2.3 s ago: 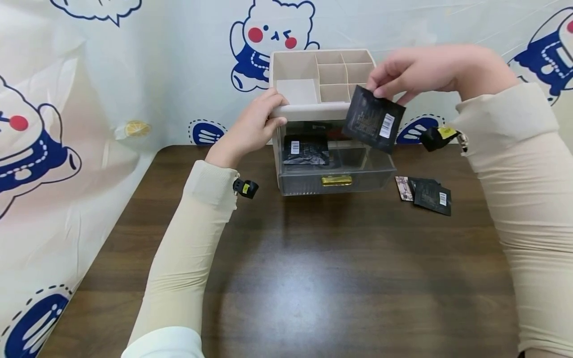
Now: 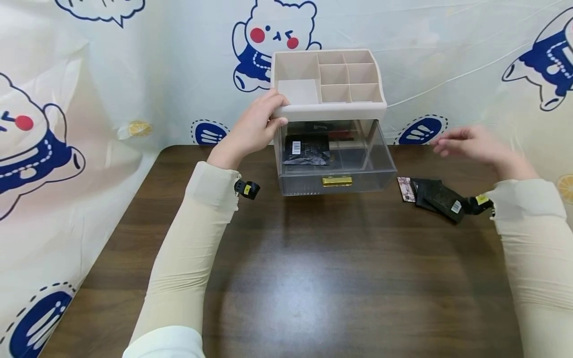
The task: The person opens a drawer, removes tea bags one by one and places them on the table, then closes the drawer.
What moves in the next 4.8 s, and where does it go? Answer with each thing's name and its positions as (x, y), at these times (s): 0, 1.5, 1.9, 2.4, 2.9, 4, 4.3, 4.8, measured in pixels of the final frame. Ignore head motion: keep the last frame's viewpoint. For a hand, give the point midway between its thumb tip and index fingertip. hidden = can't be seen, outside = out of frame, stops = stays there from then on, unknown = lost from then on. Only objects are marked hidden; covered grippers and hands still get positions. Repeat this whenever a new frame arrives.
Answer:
black tea bag: (307, 151) (306, 151) (305, 156) (307, 162) (308, 165) (308, 161) (308, 161) (311, 154)
right hand: (426, 143) (303, 144) (296, 150) (291, 147) (288, 154) (291, 151) (295, 152) (299, 137)

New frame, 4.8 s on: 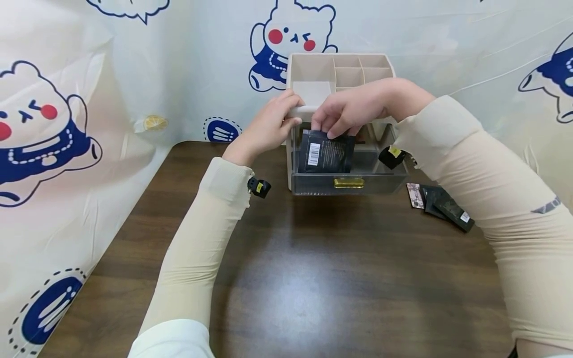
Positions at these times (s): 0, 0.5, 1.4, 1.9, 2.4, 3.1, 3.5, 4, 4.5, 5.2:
black tea bag: (326, 154) (365, 119) (453, 159) (457, 185) (460, 206) (462, 212) stops
deep clear drawer with gold handle: (348, 177) (348, 177) (348, 177) (348, 177) (348, 177) (348, 177) (348, 177) (343, 163) (341, 152) (340, 137)
right hand: (315, 137) (358, 100) (449, 143) unknown

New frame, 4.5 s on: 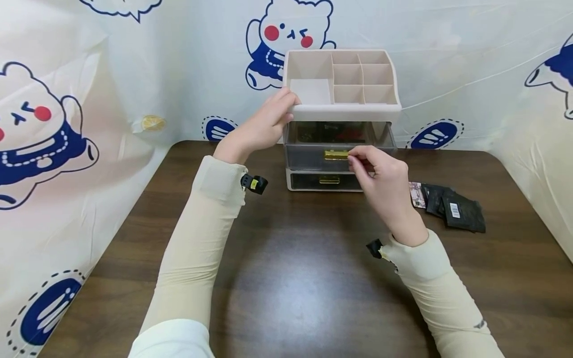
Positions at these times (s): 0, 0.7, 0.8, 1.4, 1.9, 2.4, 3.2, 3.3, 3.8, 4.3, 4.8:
deep clear drawer with gold handle: (338, 152) (337, 137) stops
shallow clear drawer with gold handle: (333, 161) (333, 161) (333, 161) (332, 161) (332, 161) (335, 174) (339, 195) (339, 198) stops
right hand: (342, 156) (341, 135) (341, 132) (336, 161) (336, 156) (340, 172) (341, 201) (340, 204) (339, 208) (346, 182) (321, 157)

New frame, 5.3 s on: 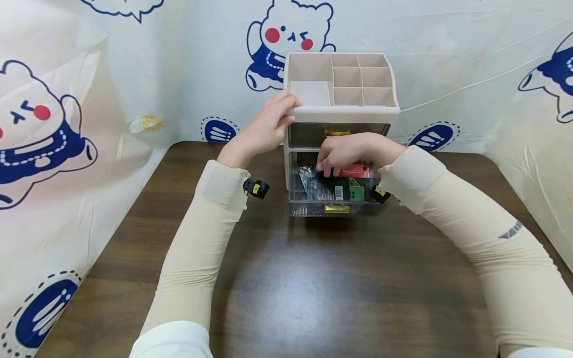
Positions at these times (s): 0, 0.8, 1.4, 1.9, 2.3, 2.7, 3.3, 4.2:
black tea bag: (329, 189) (332, 189) (333, 179) (363, 160) (412, 155) (432, 188) (412, 234) (412, 234)
right hand: (309, 169) (317, 177) (325, 162) (360, 143) (412, 141) (428, 174) (400, 201) (350, 155)

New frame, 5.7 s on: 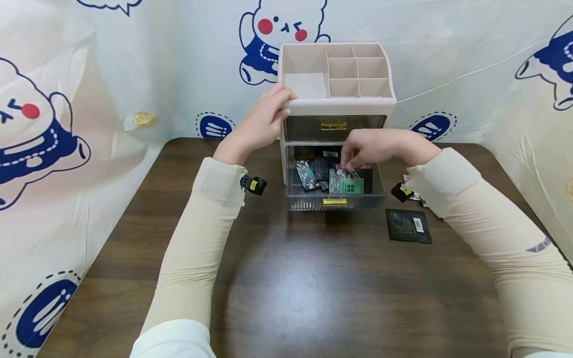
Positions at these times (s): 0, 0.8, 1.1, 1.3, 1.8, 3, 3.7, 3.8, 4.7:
green patterned tea bag: (348, 183) (349, 180) (352, 170) (364, 156) (413, 151) (418, 218) (418, 227) stops
right hand: (337, 169) (336, 168) (341, 152) (353, 139) (407, 132) (411, 205) (407, 177) (405, 171) (333, 151)

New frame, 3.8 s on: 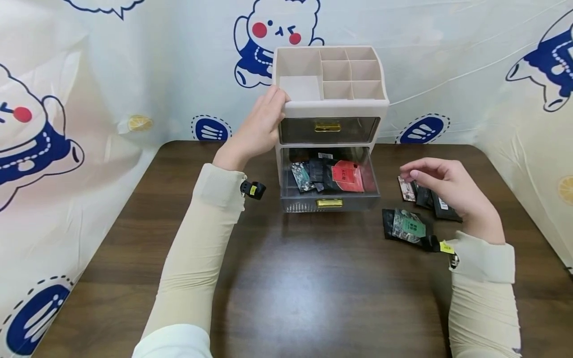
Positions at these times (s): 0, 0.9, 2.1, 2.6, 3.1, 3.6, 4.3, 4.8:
red and black tea bag: (345, 177) (345, 177) (346, 185) (348, 185) (349, 185) (354, 170) (417, 165) (431, 203)
right hand: (399, 173) (328, 153) (323, 172) (324, 169) (326, 173) (344, 153) (414, 148) (426, 188)

